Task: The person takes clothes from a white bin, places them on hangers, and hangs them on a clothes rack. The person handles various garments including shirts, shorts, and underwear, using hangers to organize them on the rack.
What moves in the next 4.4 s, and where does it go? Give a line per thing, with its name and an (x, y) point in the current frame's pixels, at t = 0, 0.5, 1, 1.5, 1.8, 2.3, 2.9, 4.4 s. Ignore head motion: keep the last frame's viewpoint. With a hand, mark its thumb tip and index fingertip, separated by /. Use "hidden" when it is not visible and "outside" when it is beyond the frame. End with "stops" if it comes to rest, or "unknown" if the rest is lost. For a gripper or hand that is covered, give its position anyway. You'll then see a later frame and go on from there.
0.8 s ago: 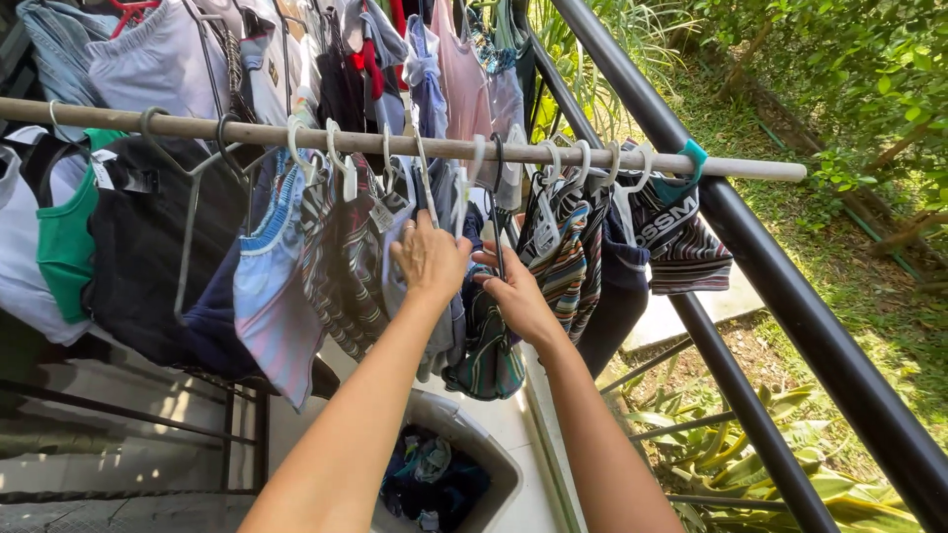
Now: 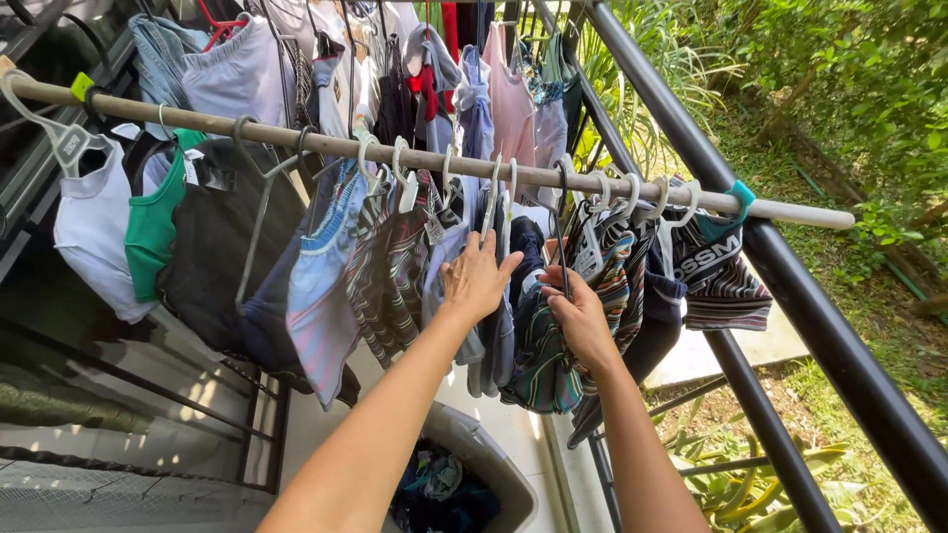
grey garment on white hanger: (492, 326) (482, 297) stops
blue-grey socks on white hanger: (440, 281) (439, 301) (443, 264) stops
light blue and pink garment on hanger: (324, 289) (324, 289) (324, 289) (324, 289) (324, 289) (299, 249) (317, 245) (306, 258)
navy garment on grey hanger: (270, 303) (270, 303) (270, 303) (270, 303) (270, 303) (270, 303) (263, 248) (250, 248)
left hand: (519, 252)/(491, 238) (438, 251)/(430, 232) (208, 277)/(189, 265) (177, 230)/(162, 214) (177, 190)/(153, 157) (162, 147)/(141, 140) (235, 141)/(238, 165) (298, 341)/(296, 319)
right hand: (554, 301)/(545, 266) (549, 305)/(564, 289) (570, 274)/(575, 260) (316, 258)/(327, 237) (258, 188)/(314, 166) (236, 153)/(266, 148) (277, 151)/(288, 151) (678, 418)/(687, 384)

